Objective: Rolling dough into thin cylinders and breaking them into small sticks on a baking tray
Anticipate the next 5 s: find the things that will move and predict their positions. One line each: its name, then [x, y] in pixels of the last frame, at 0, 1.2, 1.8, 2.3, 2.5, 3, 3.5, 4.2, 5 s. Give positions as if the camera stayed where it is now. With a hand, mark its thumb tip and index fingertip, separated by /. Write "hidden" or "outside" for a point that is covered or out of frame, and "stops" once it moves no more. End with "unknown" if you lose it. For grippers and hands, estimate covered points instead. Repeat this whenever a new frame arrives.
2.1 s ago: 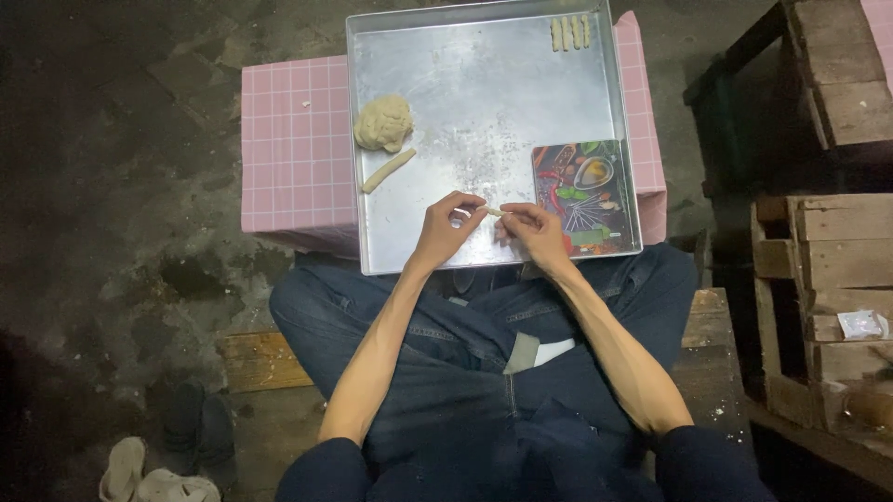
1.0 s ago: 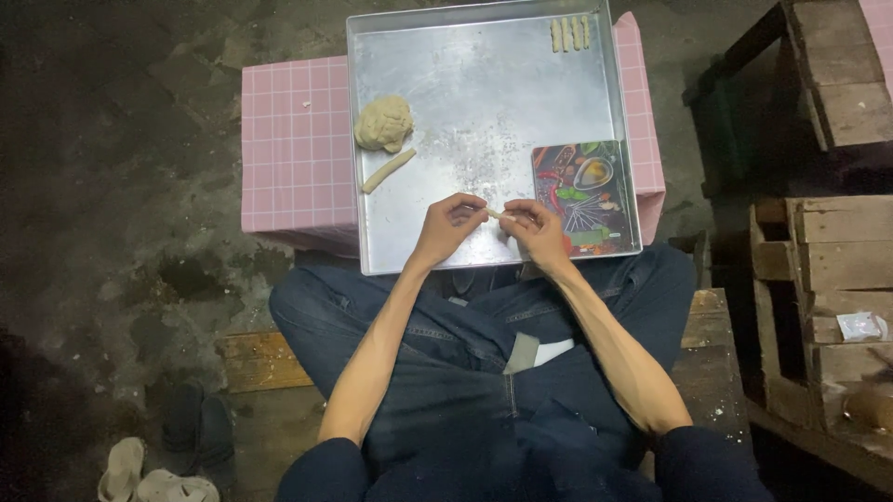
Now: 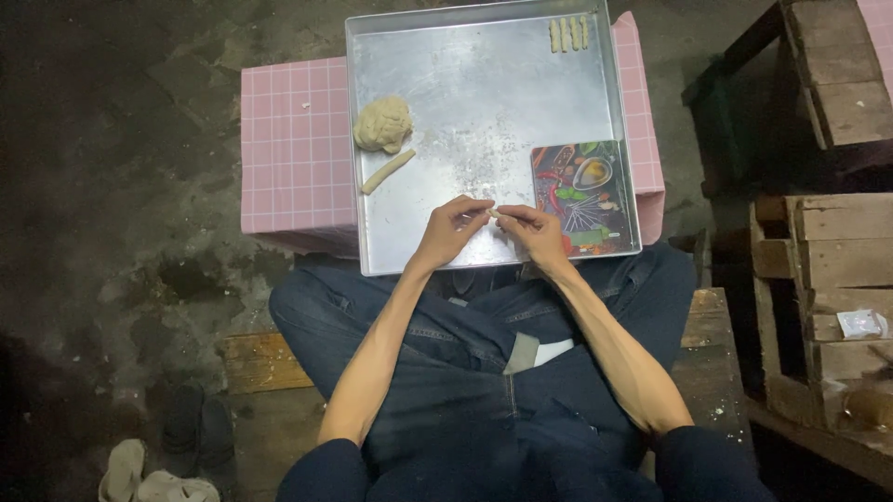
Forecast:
small dough stick: [494, 212] [487, 217] [491, 219] [511, 141] [519, 112] [536, 45] [536, 44] stops
left hand: [489, 216]/[493, 201] [483, 207]/[486, 197] [489, 197]/[479, 199] [523, 103]/[516, 101] [533, 58]/[531, 62] [539, 23]/[536, 30] [537, 24]/[538, 29] [536, 10]/[540, 33] [536, 29]/[540, 29]
right hand: [499, 217]/[497, 206] [510, 217]/[500, 204] [530, 202]/[523, 193] [553, 183]/[548, 176] stops

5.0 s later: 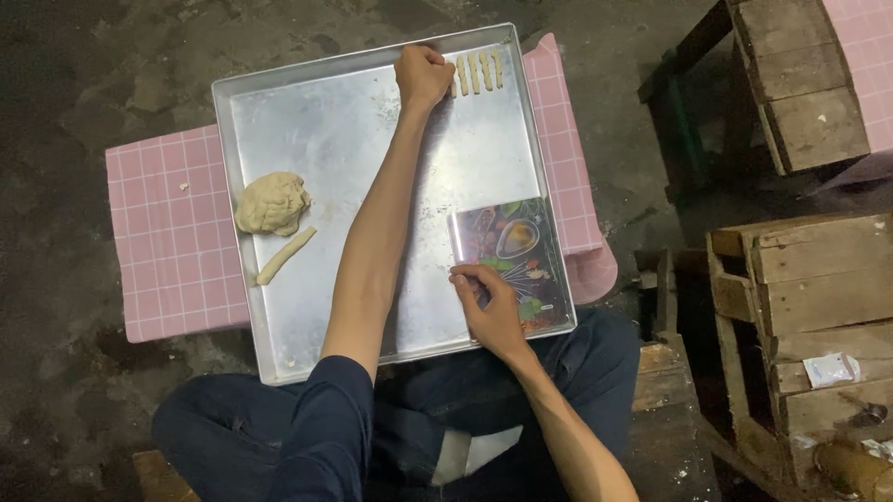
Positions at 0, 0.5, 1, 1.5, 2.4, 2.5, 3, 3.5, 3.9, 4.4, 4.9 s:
long dough cylinder: [285, 255] [285, 255] [285, 255] [290, 250] [358, 258] [380, 266] [373, 271] [377, 261] [380, 253] [380, 270] hidden
left hand: [443, 71]/[446, 73] [439, 66]/[451, 67] [425, 95]/[432, 99] [264, 279]/[252, 267] [327, 281]/[334, 278] [349, 285]/[358, 283] [363, 315]/[351, 275] [364, 186]/[347, 148] [379, 262]/[365, 221] [376, 324]/[369, 282] [360, 185]/[346, 150]
right hand: [457, 279]/[449, 273] [457, 279]/[449, 273] [457, 279]/[452, 272] [355, 297]/[349, 282] [359, 278]/[353, 277] [383, 287]/[374, 286] [334, 327]/[363, 285] [336, 195]/[357, 151] [338, 283]/[360, 228] [355, 340]/[376, 296] [331, 201]/[356, 157]

